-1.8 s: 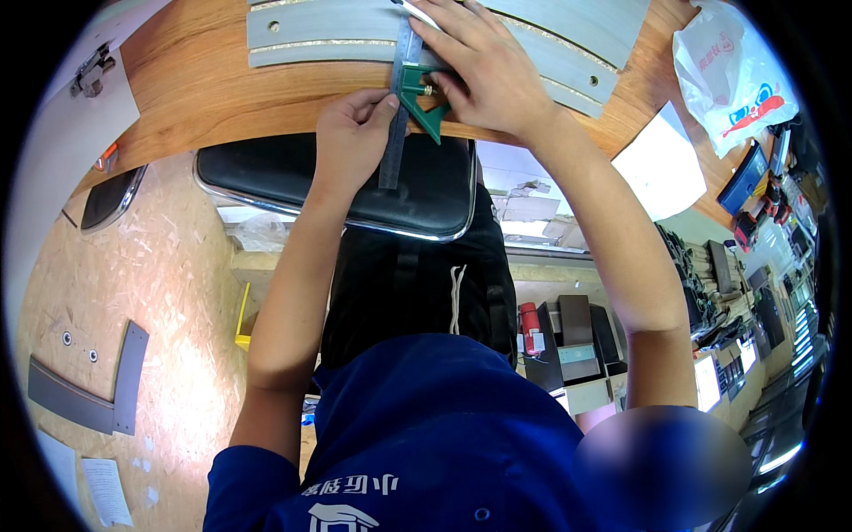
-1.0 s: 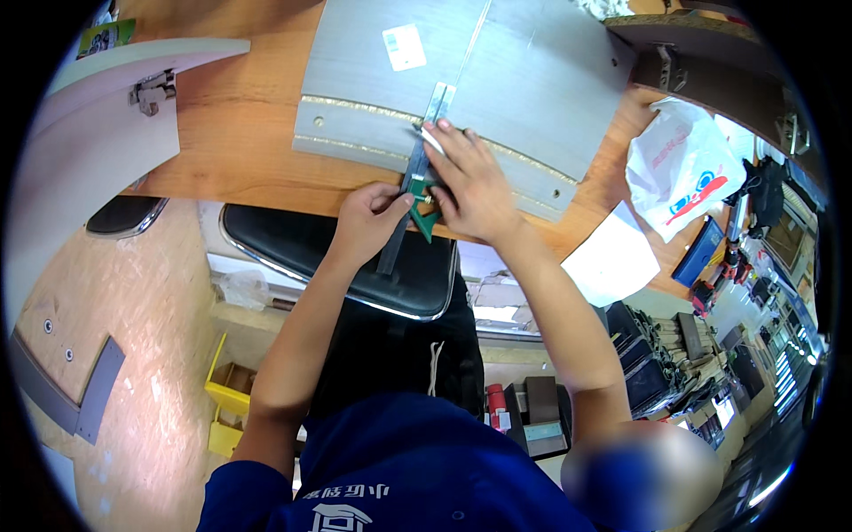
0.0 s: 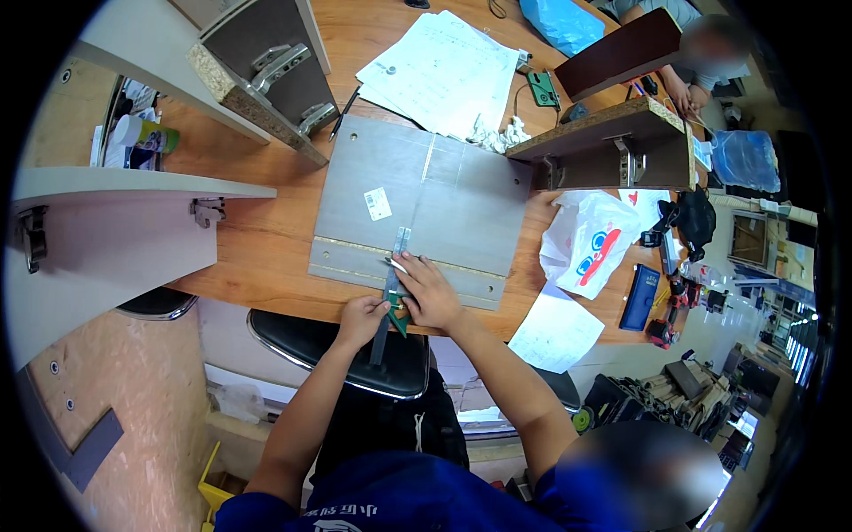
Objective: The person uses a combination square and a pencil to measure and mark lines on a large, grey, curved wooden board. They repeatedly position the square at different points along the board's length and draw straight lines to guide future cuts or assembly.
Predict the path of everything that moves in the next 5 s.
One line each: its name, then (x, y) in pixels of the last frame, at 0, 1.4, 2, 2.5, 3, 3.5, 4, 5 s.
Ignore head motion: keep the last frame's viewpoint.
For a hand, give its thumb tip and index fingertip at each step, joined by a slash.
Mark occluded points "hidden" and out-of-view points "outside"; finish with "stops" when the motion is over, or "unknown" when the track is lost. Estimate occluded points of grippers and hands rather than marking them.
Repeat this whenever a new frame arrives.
left hand: (389, 303)/(388, 305) (383, 308)/(382, 312) (378, 304)/(378, 310) (383, 305)/(383, 309) (383, 305)/(383, 310) (385, 304)/(384, 306) (385, 306)/(379, 292) (387, 307)/(386, 286)

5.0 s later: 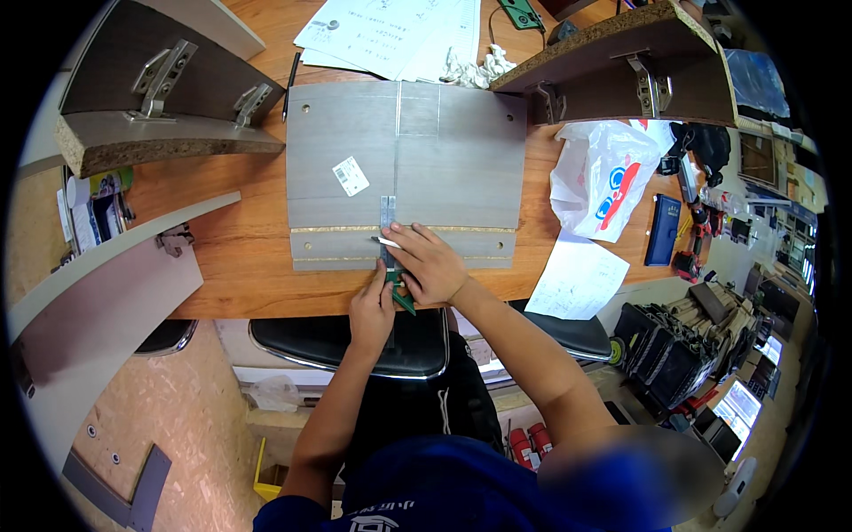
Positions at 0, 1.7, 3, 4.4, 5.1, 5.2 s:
white pen with black end: (389, 242) (393, 235) (422, 225) (458, 264) (420, 262) (421, 260)
right hand: (407, 274)/(390, 246) (407, 273)/(392, 236) (418, 261)/(414, 227) (438, 255)/(441, 251) (403, 256)/(414, 255) (404, 255)/(414, 254)

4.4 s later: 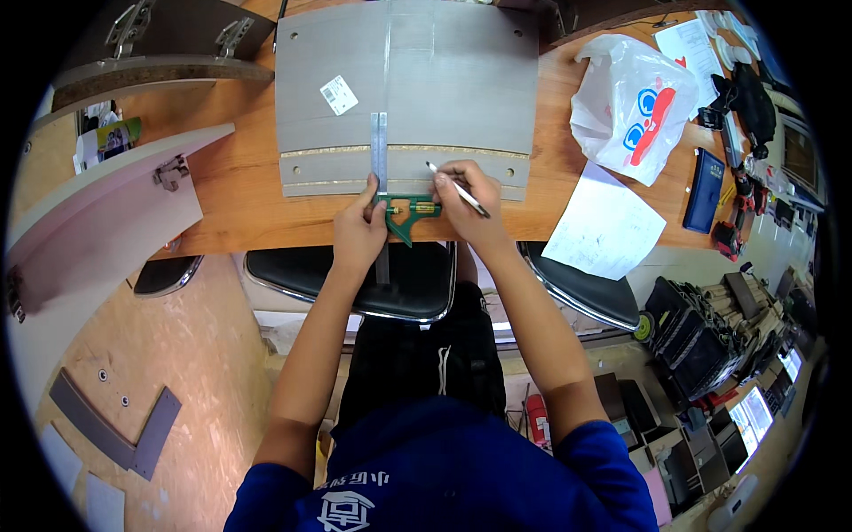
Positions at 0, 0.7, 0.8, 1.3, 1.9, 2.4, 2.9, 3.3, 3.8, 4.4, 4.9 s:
white pen with black end: (459, 190) (419, 187) (420, 186) (419, 186) (419, 187) (420, 189) (420, 194) (418, 196) (420, 196) stops
right hand: (436, 178)/(441, 175) (399, 180)/(412, 180) (400, 179)/(412, 179) (398, 183)/(411, 182) (398, 185)/(411, 183) (400, 186)/(412, 185) (401, 190)/(412, 187) (401, 193)/(413, 188) (402, 194)/(413, 191) (401, 193)/(412, 188) (399, 187)/(413, 187)

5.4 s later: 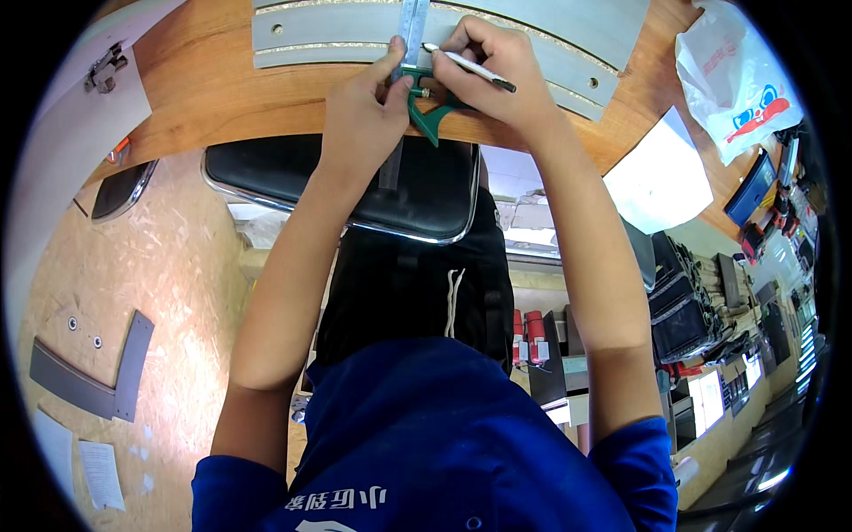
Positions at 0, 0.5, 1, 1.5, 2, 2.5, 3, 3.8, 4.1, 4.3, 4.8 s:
white pen with black end: (471, 66) (471, 59) (469, 59) (468, 51) (466, 41) stops
right hand: (433, 61)/(450, 62) (438, 50)/(457, 56) (437, 48)/(454, 52) (439, 37)/(451, 42) (437, 27)/(452, 32) (438, 25)/(454, 31) (437, 28)/(453, 28) (437, 33)/(450, 33) stops

